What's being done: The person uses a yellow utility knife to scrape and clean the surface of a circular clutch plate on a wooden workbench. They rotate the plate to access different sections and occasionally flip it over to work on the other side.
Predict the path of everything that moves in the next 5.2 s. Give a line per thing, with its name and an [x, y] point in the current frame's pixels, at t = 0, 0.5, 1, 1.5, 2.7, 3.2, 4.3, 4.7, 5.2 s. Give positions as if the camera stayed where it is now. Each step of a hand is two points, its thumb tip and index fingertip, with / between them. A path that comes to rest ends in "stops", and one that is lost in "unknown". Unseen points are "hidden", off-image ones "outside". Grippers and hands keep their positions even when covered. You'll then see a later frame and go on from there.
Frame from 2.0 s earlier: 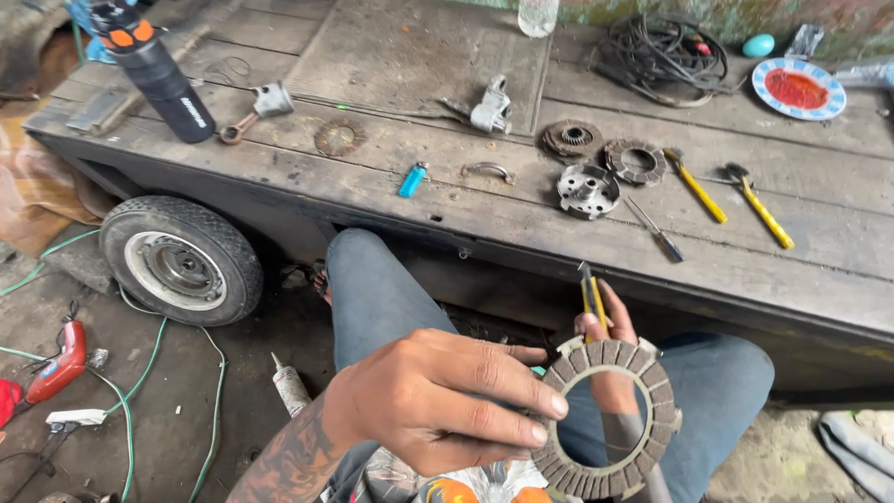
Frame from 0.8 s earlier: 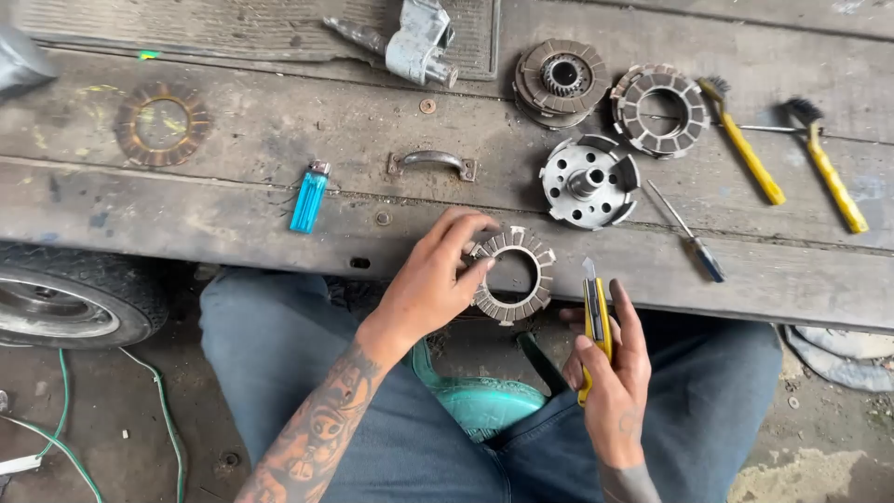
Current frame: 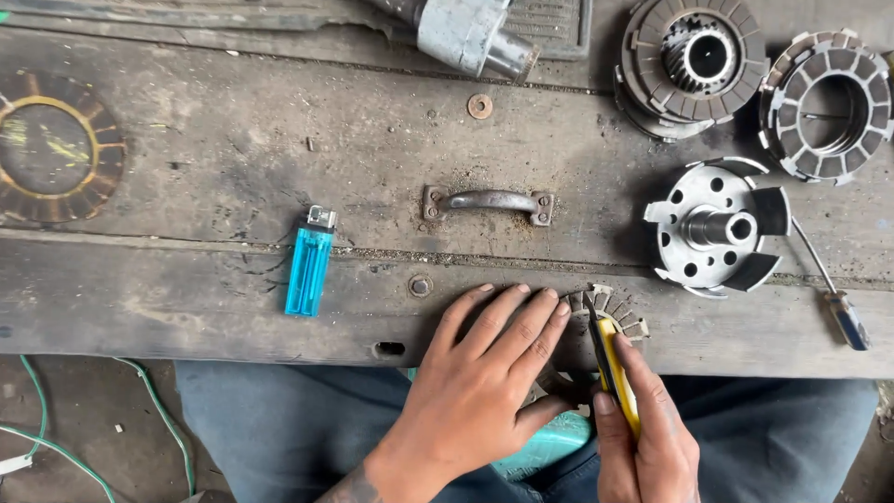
yellow utility knife: [613, 367] [604, 359] [599, 352] [597, 344] [600, 360] [600, 349] [605, 363] [604, 350] [609, 362]
right hand: [603, 396]/[621, 337] [600, 386]/[616, 329] [597, 383]/[611, 328] [598, 386]/[604, 327] [598, 400]/[609, 344] [601, 392]/[608, 337] [607, 398]/[613, 338] [607, 393]/[613, 332] [608, 399]/[614, 341]

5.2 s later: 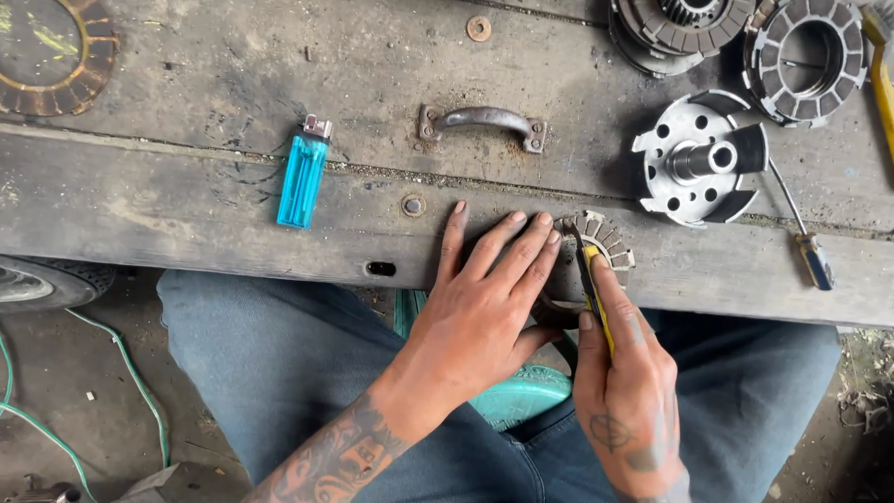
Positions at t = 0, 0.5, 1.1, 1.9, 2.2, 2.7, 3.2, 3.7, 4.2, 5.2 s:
circular clutch friction plate: [578, 267] [580, 266] [579, 264] [576, 266] [575, 265] [577, 266] [576, 266] [574, 269] [575, 278] [564, 305]
yellow utility knife: [594, 288] [603, 301] [591, 273] [591, 274] [593, 278] [595, 284] [594, 282] [605, 296] [680, 362] [738, 373]
left hand: [561, 329]/[556, 240] [555, 335]/[556, 238] [555, 328]/[556, 236] [554, 328]/[557, 236] [556, 328]/[556, 236] [556, 328]/[556, 237] [557, 326]/[555, 234] [555, 333]/[558, 238] [583, 340]/[594, 235] [554, 326]/[568, 235]
right hand: [592, 323]/[599, 266] [594, 327]/[612, 273] [589, 308]/[598, 251] [590, 304]/[599, 251] [590, 305]/[601, 252] [591, 311]/[603, 255] [590, 312]/[599, 255] [604, 326]/[620, 267] [666, 384]/[693, 332] [722, 396]/[755, 348]

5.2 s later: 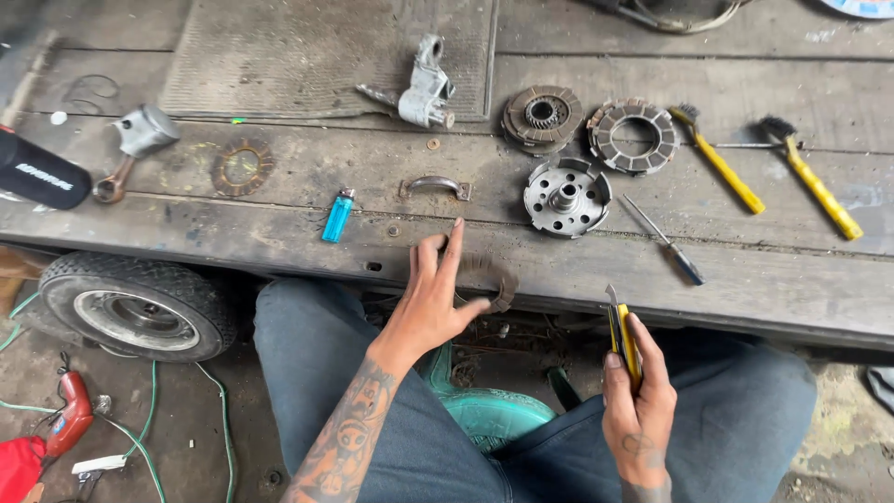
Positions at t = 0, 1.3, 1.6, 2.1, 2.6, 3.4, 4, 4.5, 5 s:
circular clutch friction plate: [482, 284] outside outside [344, 370] [462, 270] [454, 259] [452, 255] [446, 251] [441, 256]
yellow utility knife: [623, 340] [606, 346] [604, 343] [600, 338] [608, 344] [474, 259] [461, 255] stops
left hand: [487, 309]/[467, 230] outside outside [280, 391]/[285, 322] [446, 253]/[442, 223] [450, 298]/[441, 245] [448, 297]/[439, 244] [435, 284]/[436, 241] [425, 293]/[433, 243]
right hand: [614, 358]/[633, 320] [594, 361]/[605, 316] [589, 364]/[609, 321] [592, 355]/[605, 315] [597, 360]/[617, 322] [470, 275]/[475, 237] [459, 269]/[458, 235] stops

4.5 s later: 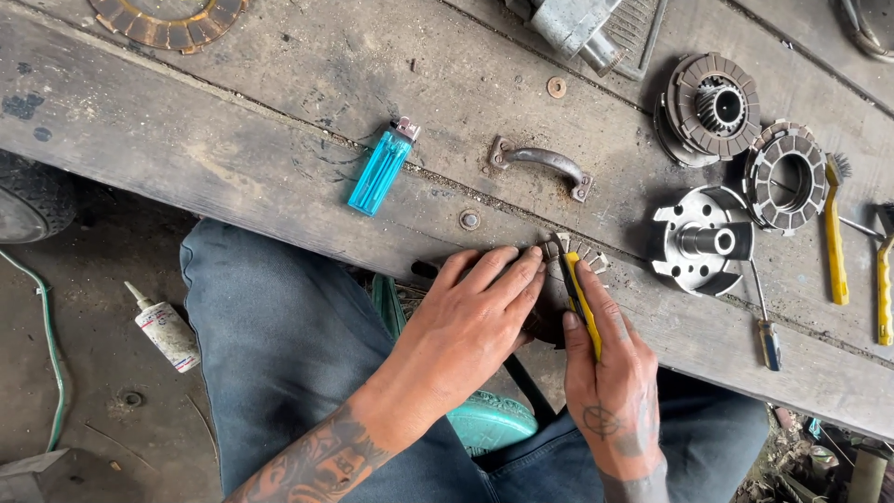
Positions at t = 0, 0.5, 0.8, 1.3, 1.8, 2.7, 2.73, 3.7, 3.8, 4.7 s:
yellow utility knife: [580, 296] [579, 302] [582, 304] [576, 307] [571, 303] [580, 305] [580, 307] [574, 311] [577, 310] [597, 314]
left hand: [520, 321]/[543, 265] [510, 337]/[542, 270] [517, 343]/[538, 262] [526, 345]/[536, 262] [524, 328]/[535, 264] [522, 333]/[534, 264] [523, 334]/[534, 264] [519, 324]/[534, 267] stops
right hand: [572, 318]/[582, 267] [572, 322]/[584, 270] [572, 325]/[586, 276] [569, 326]/[575, 278] [566, 322]/[573, 275] [570, 325]/[584, 276] [571, 325]/[583, 277] [572, 334]/[577, 283] [573, 332]/[576, 281] [582, 333]/[603, 283]

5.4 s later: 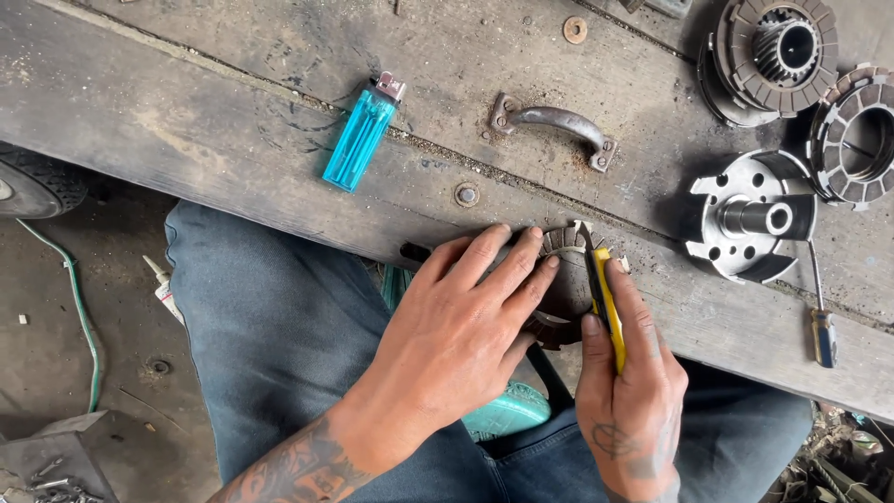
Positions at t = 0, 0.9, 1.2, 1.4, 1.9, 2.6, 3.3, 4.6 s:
yellow utility knife: [605, 299] [596, 293] [593, 291] [592, 291] [587, 296] [590, 308] [598, 297] [588, 288]
left hand: [538, 334]/[554, 257] [530, 333]/[550, 259] [533, 334]/[549, 258] [536, 346]/[547, 257] [524, 303]/[543, 264] [536, 327]/[552, 259] [543, 335]/[552, 258] [530, 312]/[551, 260]
right hand: [592, 322]/[619, 268] [587, 316]/[609, 261] [586, 314]/[606, 259] [586, 315]/[602, 259] [581, 321]/[597, 264] [583, 341]/[598, 283] [587, 322]/[611, 267] [584, 320]/[594, 258]

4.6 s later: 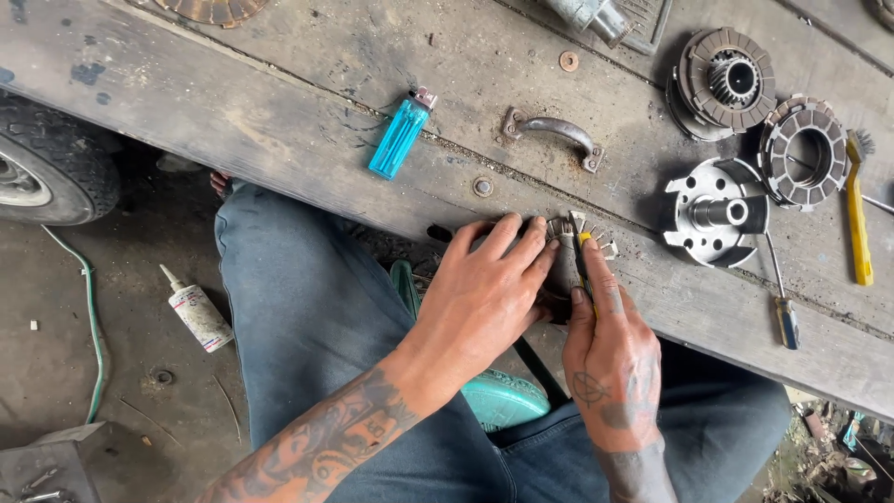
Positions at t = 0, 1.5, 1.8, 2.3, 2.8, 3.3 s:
circular clutch friction plate: [564, 265] [588, 275] [591, 283] [587, 282] [583, 291] [576, 283]
yellow utility knife: [584, 267] [650, 307] [685, 333] [667, 343] [643, 308] [668, 312]
left hand: [536, 287]/[553, 242] [606, 293]/[576, 221] [628, 310]/[591, 226] [623, 328]/[598, 239] [584, 334]/[562, 255] [564, 333]/[565, 256]
right hand: [581, 295]/[589, 242] [635, 332]/[661, 282] [667, 352]/[697, 305] [651, 359]/[679, 309] [635, 349]/[648, 289] [650, 336]/[679, 289]

